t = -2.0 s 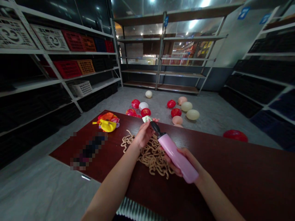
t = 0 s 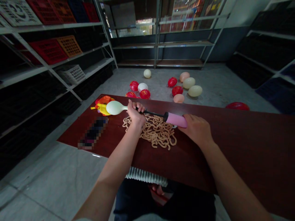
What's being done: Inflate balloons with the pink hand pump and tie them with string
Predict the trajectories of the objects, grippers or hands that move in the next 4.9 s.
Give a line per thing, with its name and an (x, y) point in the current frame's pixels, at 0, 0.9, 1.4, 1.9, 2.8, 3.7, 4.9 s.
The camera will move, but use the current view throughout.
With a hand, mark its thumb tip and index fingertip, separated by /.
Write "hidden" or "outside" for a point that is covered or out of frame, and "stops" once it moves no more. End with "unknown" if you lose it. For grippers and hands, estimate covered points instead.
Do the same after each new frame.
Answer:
pink hand pump: (172, 119) (166, 118) (174, 116) (167, 121) (177, 116) (167, 118) (169, 118)
pale greenish-white balloon: (114, 108) (118, 108) (104, 107) (121, 109) (106, 111) (119, 111) (125, 91)
left hand: (130, 99)/(134, 108) (133, 100)/(137, 108) (114, 97)/(124, 108) (137, 100)/(141, 112) (122, 98)/(125, 108) (137, 100)/(142, 112) (155, 90)/(155, 100)
right hand: (180, 124)/(184, 120) (174, 123)/(178, 117) (183, 120)/(187, 114) (173, 128)/(177, 121) (186, 119)/(190, 113) (174, 123)/(177, 117) (172, 126)/(171, 120)

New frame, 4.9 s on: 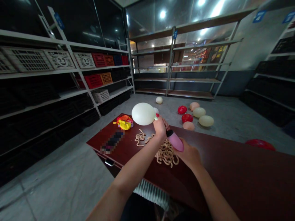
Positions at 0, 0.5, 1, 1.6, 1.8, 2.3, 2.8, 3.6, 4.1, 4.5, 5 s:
pink hand pump: (173, 138) (162, 151) (161, 154) (165, 151) (161, 148) (164, 146) (172, 148) (163, 148) (178, 144) (184, 146) (171, 144)
pale greenish-white balloon: (143, 114) (135, 102) (123, 84) (144, 108) (138, 108) (113, 96) (134, 103) (119, 121) (117, 93) (149, 105) (133, 121)
right hand: (176, 145)/(175, 140) (158, 158)/(160, 154) unknown

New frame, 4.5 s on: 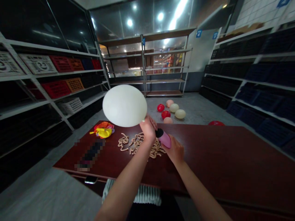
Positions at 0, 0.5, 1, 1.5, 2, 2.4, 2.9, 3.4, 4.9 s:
pink hand pump: (164, 138) (153, 140) (148, 141) (157, 138) (151, 141) (147, 144) (155, 138) (157, 138) (160, 138)
pale greenish-white balloon: (125, 106) (111, 126) (76, 117) (116, 111) (110, 129) (85, 130) (90, 103) (119, 111) (130, 103)
left hand: (146, 110)/(150, 123) (134, 122)/(134, 129) (108, 111)/(107, 117) (139, 110)/(142, 123) (134, 124)/(133, 131) (115, 122)/(112, 126) (124, 103)/(126, 113) (143, 114)/(145, 124) (148, 111)/(148, 121)
right hand: (163, 142)/(167, 135) (159, 145)/(160, 137) (155, 147)/(155, 138) (157, 145)/(160, 136) (156, 147)/(157, 140) (153, 149)/(154, 140) (157, 145)/(159, 136) (158, 144)/(160, 136) (160, 144)/(162, 136)

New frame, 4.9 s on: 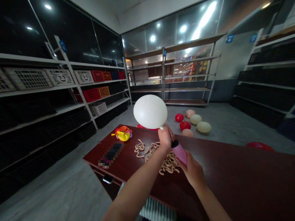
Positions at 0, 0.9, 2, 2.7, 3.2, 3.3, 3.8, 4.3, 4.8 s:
pink hand pump: (179, 151) (165, 154) (173, 151) (168, 152) (182, 152) (182, 152) (164, 154) (170, 154) (166, 147)
pale greenish-white balloon: (150, 112) (107, 126) (132, 122) (105, 108) (144, 113) (144, 118) (113, 136) (101, 128) (118, 128)
left hand: (167, 121)/(167, 131) (133, 123)/(131, 130) (155, 128)/(155, 135) (133, 111)/(134, 119) (168, 120)/(171, 133) (169, 122)/(172, 135) (137, 130)/(137, 137) (130, 121)/(130, 129) (142, 124)/(144, 134)
right hand: (178, 159)/(181, 150) (171, 163)/(173, 152) (178, 158)/(181, 150) (175, 160)/(176, 150) (181, 158)/(185, 152) (181, 157)/(185, 152) (174, 161)/(173, 152) (178, 161)/(179, 152) (176, 157)/(180, 151)

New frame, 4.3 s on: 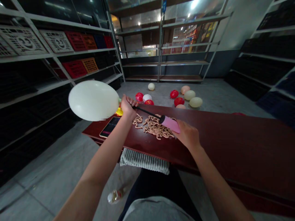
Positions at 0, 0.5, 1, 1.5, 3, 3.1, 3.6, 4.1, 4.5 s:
pink hand pump: (167, 122) (165, 116) (171, 114) (188, 114) (186, 117) (187, 118) (169, 113) (171, 115) (179, 118)
pale greenish-white balloon: (94, 101) (113, 99) (102, 94) (98, 101) (93, 100) (96, 102) (101, 104) (97, 93) (90, 104)
left hand: (125, 93)/(127, 102) (139, 94)/(143, 105) (132, 92)/(132, 100) (126, 90)/(128, 99) (128, 91)/(130, 99) (129, 92)/(132, 100) (137, 94)/(141, 104) (130, 91)/(133, 100) (123, 92)/(126, 101)
right hand: (173, 128)/(175, 121) (173, 124)/(177, 119) (183, 120)/(186, 112) (200, 122)/(204, 113) (197, 126)/(199, 116) (197, 126)/(198, 117) (177, 121)/(181, 111) (179, 123)/(183, 115) (189, 125)/(190, 116)

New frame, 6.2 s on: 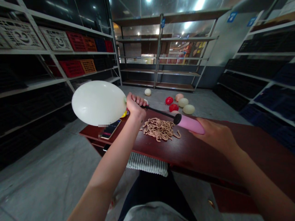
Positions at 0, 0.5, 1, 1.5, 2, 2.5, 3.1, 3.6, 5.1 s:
pink hand pump: (184, 122) (182, 119) (168, 117) (174, 120) (183, 121) (170, 117) (166, 115) (179, 120) (171, 119)
pale greenish-white balloon: (99, 103) (103, 107) (110, 106) (103, 101) (98, 103) (105, 98) (102, 100) (97, 103) (105, 101)
left hand: (131, 92)/(133, 101) (133, 92)/(137, 101) (141, 97)/(144, 106) (134, 97)/(135, 105) (131, 95)/(133, 102) (138, 94)/(143, 105) (137, 92)/(141, 103) (131, 91)/(133, 100) (140, 98)/(141, 106)
right hand: (193, 129)/(192, 120) (189, 126)/(190, 118) (174, 124)/(178, 116) (180, 127)/(184, 118) (189, 129)/(189, 119) (176, 125)/(180, 117) (170, 123)/(176, 113) (186, 128)/(188, 118) (175, 127)/(179, 117)

